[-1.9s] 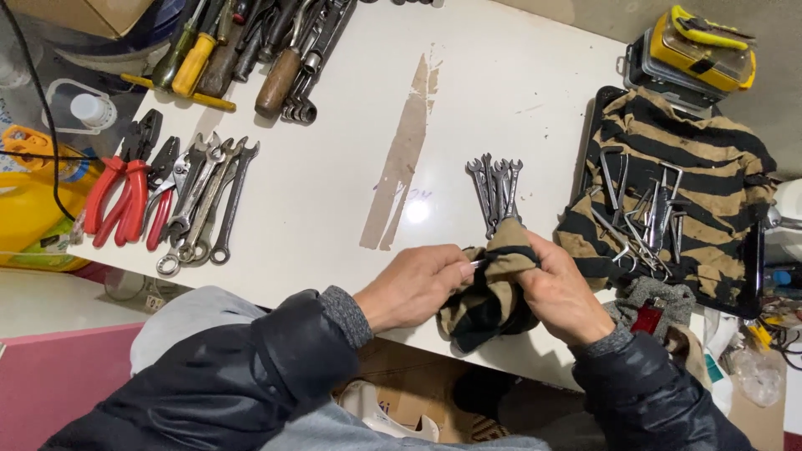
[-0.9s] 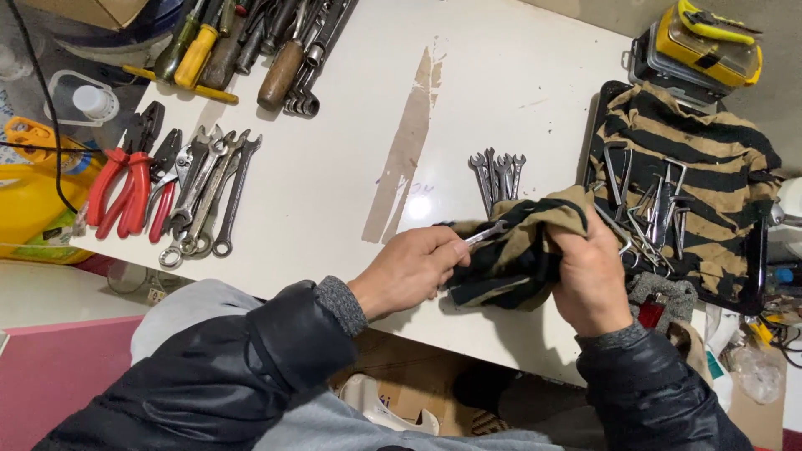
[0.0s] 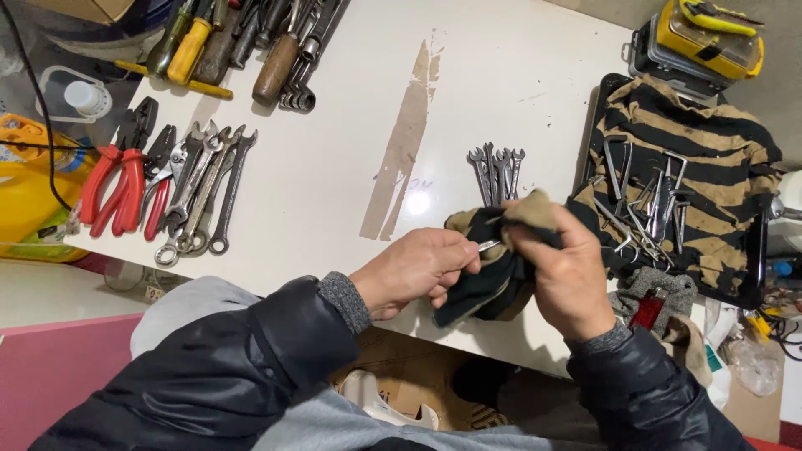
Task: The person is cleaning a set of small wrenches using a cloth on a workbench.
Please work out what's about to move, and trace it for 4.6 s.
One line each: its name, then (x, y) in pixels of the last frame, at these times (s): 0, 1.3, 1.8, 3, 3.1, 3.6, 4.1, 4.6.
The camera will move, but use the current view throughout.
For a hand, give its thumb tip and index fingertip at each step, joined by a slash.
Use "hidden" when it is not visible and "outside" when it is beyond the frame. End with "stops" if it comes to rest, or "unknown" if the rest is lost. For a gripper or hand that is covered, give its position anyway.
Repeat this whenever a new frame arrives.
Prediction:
black and tan striped cleaning cloth: (499, 261) (508, 242) (504, 244) (497, 242) (504, 241) (509, 235) (510, 242) (504, 247)
right hand: (507, 228)/(504, 210) (522, 223)/(526, 204) (510, 231)/(510, 214) (508, 217)/(507, 205) (523, 213)/(523, 202) (526, 218)/(523, 210) (541, 215)/(537, 200) (501, 227)/(504, 224)

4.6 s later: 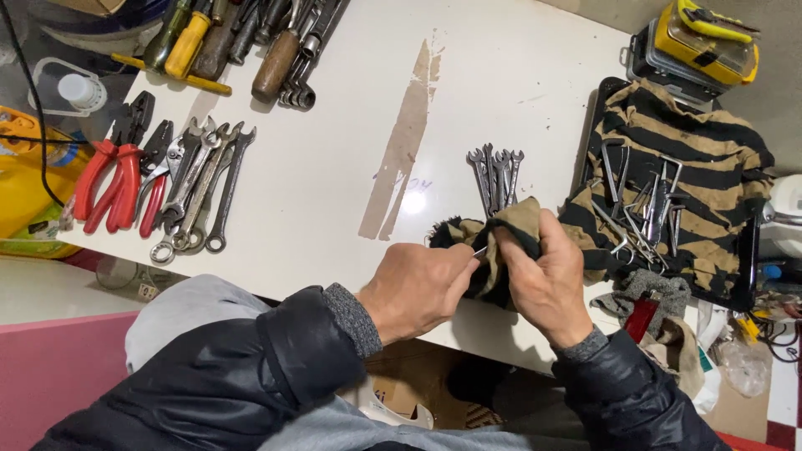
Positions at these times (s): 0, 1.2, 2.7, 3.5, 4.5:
black and tan striped cleaning cloth: (504, 251) (494, 280) (486, 298) (482, 302) (480, 304)
small silver wrench: (477, 254) (479, 255) (477, 259) (475, 264) (469, 269)
right hand: (501, 231)/(505, 228) (499, 250)/(494, 237) (493, 260)/(484, 260) (487, 274)/(482, 272) (487, 284)/(481, 287)

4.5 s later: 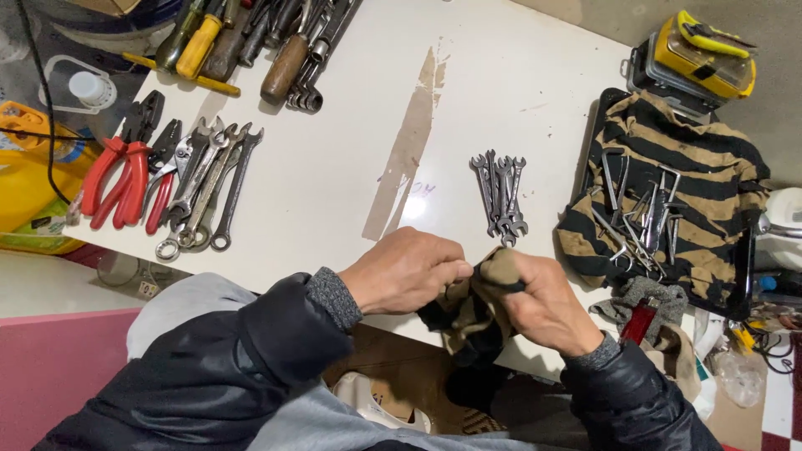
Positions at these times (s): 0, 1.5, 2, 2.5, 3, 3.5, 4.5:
black and tan striped cleaning cloth: (481, 304) (504, 269) (523, 257) (511, 252) (515, 255) (509, 234) (499, 242)
small silver wrench: (471, 269) (487, 259) (489, 242) (488, 245) (489, 243) (491, 248) (495, 258)
left hand: (463, 263)/(458, 281) (482, 258)/(483, 283) (475, 258)/(487, 253) (480, 253)/(493, 262) (480, 252)/(491, 263) (474, 258)/(492, 266) (492, 258)/(500, 274)
right hand: (488, 285)/(482, 288) (506, 241)/(505, 237) (559, 204)/(520, 208) (524, 215)/(512, 225) (518, 203)/(506, 210) (520, 229)/(519, 226) (514, 238)/(513, 209)

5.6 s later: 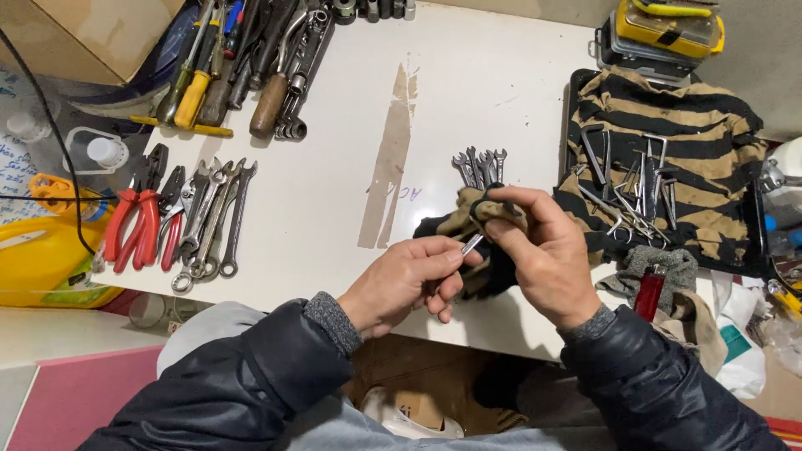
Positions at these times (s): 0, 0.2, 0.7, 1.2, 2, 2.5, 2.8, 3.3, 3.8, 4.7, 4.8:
black and tan striped cleaning cloth: (481, 238) (493, 248) (494, 243) (493, 227) (483, 241) (495, 253) (478, 247) (481, 249) (482, 243) (491, 258) (493, 262)
small silver wrench: (467, 248) (469, 249) (476, 254) (467, 245) (468, 254) (478, 254) (478, 265) (481, 261) (477, 259) stops
left hand: (461, 254)/(478, 262) (456, 254)/(470, 268) (468, 263)/(476, 280) (458, 250)/(466, 270) (462, 251)/(459, 278) (473, 259)/(471, 285) (478, 268)/(480, 297) (478, 264)/(479, 293) (472, 255)/(469, 287) (469, 268)/(457, 296) (468, 267)/(454, 295)
right hand: (492, 222)/(494, 188) (502, 212)/(500, 191) (500, 211)/(500, 192) (498, 218)/(505, 179) (498, 220)/(496, 200) (518, 202)/(514, 187) (486, 231)/(480, 217) (493, 231)/(489, 214) (508, 222)/(507, 192) (503, 215)/(495, 205) (521, 204)/(509, 196)

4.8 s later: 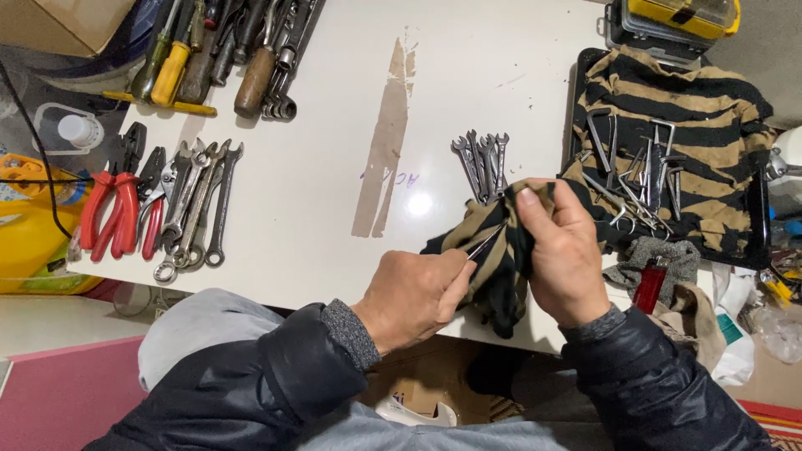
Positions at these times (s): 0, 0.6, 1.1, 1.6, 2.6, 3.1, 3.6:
black and tan striped cleaning cloth: (494, 254) (479, 250) (494, 261) (488, 286) (495, 253) (485, 236) (462, 253)
small silver wrench: (474, 252) (469, 251) (467, 242) (464, 257) (473, 252) (460, 223) (462, 223)
left hand: (468, 260)/(453, 288) (443, 272)/(452, 254) (458, 249)/(456, 264) (453, 252)/(450, 274) (462, 265)/(473, 270) (446, 239)/(459, 238) (450, 247)/(463, 247)
right hand: (525, 194)/(513, 185) (510, 201)/(500, 196) (532, 198)/(519, 196) (495, 259)/(477, 234) (489, 214)/(486, 198) (502, 225)/(499, 196) (457, 237)/(452, 227)

